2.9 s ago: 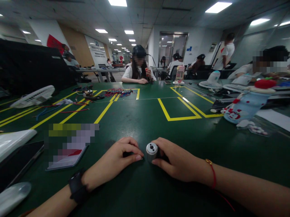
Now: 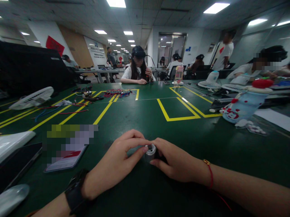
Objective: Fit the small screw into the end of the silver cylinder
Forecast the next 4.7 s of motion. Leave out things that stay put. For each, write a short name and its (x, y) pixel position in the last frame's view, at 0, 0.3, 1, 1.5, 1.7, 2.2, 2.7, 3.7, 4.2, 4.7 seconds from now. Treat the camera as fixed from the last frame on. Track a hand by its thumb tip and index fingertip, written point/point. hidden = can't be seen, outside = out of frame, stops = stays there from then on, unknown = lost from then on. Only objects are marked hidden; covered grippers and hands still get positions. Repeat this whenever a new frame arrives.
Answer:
small metal screw: (150, 146) (149, 147) (150, 148) (150, 148) (150, 148) (151, 147) (145, 143) (141, 160) stops
left hand: (147, 147)/(156, 145) (144, 149)/(154, 145) (132, 139)/(136, 137) (135, 141)/(137, 139) (140, 145)/(143, 142) (148, 146)/(153, 146) (142, 143)/(146, 145) (129, 137)/(134, 135) (128, 142)/(133, 142) (131, 148)/(137, 149)

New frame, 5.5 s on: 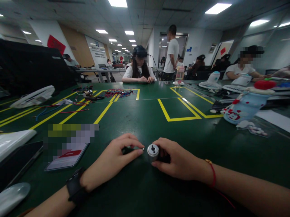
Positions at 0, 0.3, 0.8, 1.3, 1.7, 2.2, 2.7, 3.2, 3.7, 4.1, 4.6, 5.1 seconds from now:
small metal screw: (144, 149) (152, 145) (152, 147) (152, 148) (152, 149) (152, 149) (152, 149) (152, 149) (152, 149) (153, 147) (142, 143) (142, 158)
left hand: (142, 150)/(145, 151) (148, 146)/(155, 146) (149, 148)/(157, 148) (149, 148)/(156, 148) (143, 143)/(148, 145) (132, 135)/(135, 136) (133, 136)/(135, 138) (134, 138)/(133, 141) (143, 143)/(148, 142) (149, 146)/(154, 149) (140, 143)/(143, 144) (142, 158)/(144, 160)

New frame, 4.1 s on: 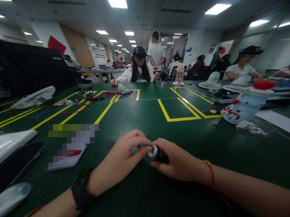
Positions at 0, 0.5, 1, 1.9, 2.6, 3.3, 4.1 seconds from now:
small metal screw: (152, 148) (141, 143) (142, 159) (141, 159) (141, 159) (144, 147) (151, 147)
left hand: (149, 147)/(154, 149) (139, 143)/(142, 144) (141, 158)/(144, 160) (131, 137)/(133, 138) (135, 161)/(139, 157) (142, 148)/(145, 148) (149, 148)/(156, 148)

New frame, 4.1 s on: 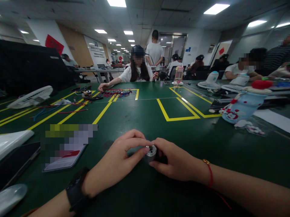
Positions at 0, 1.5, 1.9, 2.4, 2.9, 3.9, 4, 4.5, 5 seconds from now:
small metal screw: (150, 147) (150, 149) (150, 149) (150, 148) (150, 145) (140, 158) stops
left hand: (147, 148)/(155, 148) (134, 139)/(134, 140) (139, 150)/(138, 152) (147, 149)/(152, 148) (148, 145)/(150, 147) (136, 145)/(140, 147) (131, 137)/(134, 139) (127, 135)/(130, 133) (134, 156)/(138, 154)

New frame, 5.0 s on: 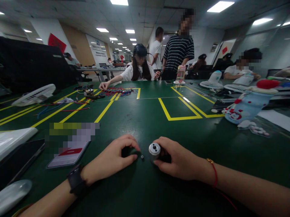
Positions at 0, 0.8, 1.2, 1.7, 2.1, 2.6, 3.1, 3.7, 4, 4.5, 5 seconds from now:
small metal screw: (142, 157) (145, 143) (153, 145) (153, 145) (153, 147) (153, 147) (153, 147) (153, 147) (152, 146) (149, 142) (144, 156)
left hand: (136, 155)/(140, 153) (143, 144)/(146, 145) (151, 144)/(156, 145) (150, 144)/(155, 147) (143, 142)/(151, 144) (134, 137)/(138, 136) (134, 138)/(136, 137) (143, 143)/(147, 144) (150, 145)/(155, 145) (146, 141)/(150, 143) (144, 154)/(147, 158)

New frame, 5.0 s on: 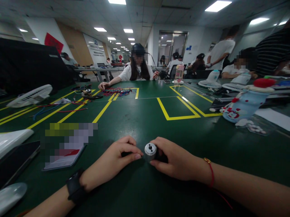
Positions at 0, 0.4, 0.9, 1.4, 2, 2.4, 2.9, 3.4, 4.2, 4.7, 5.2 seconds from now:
small metal screw: (142, 156) (141, 157) (141, 158) (141, 158) (140, 158) (142, 145) (149, 144) (150, 147) stops
left hand: (142, 155)/(145, 159) (140, 154)/(145, 157) (128, 134)/(131, 130) (130, 148)/(133, 148) (140, 161)/(140, 158) (140, 146)/(143, 146) (146, 144)/(152, 145) (141, 145)/(149, 146) (136, 141)/(139, 141) (136, 142)/(140, 143) (143, 145)/(150, 141)

